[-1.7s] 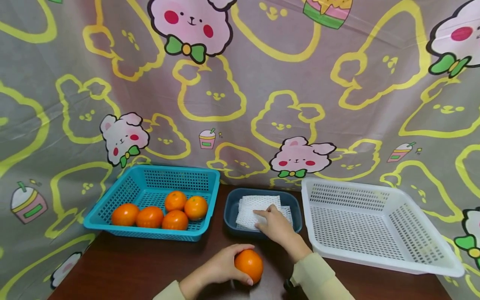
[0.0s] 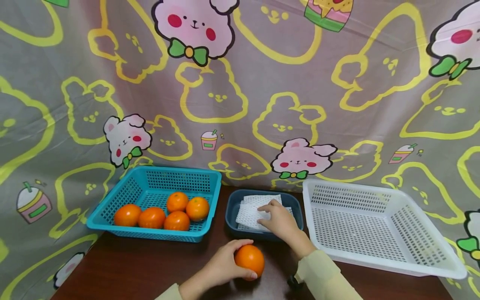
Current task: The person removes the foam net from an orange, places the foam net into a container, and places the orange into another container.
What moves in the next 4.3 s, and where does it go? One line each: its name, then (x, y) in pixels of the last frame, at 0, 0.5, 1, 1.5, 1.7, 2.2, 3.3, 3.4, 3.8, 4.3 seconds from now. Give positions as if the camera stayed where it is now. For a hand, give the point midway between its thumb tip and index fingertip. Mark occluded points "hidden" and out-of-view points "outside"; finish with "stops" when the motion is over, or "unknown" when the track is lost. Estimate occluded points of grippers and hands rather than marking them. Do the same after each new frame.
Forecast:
orange: (249, 261) (244, 254) (229, 238) (197, 212) (182, 204) (157, 190) (151, 192) (150, 192) (150, 194) hidden
left hand: (255, 259) (249, 249) (233, 232) (198, 204) (182, 197) (155, 181) (146, 184) (146, 182) (148, 186) unknown
right hand: (257, 218) (256, 217) (255, 210) (244, 209) (239, 211) (220, 215) (202, 224) stops

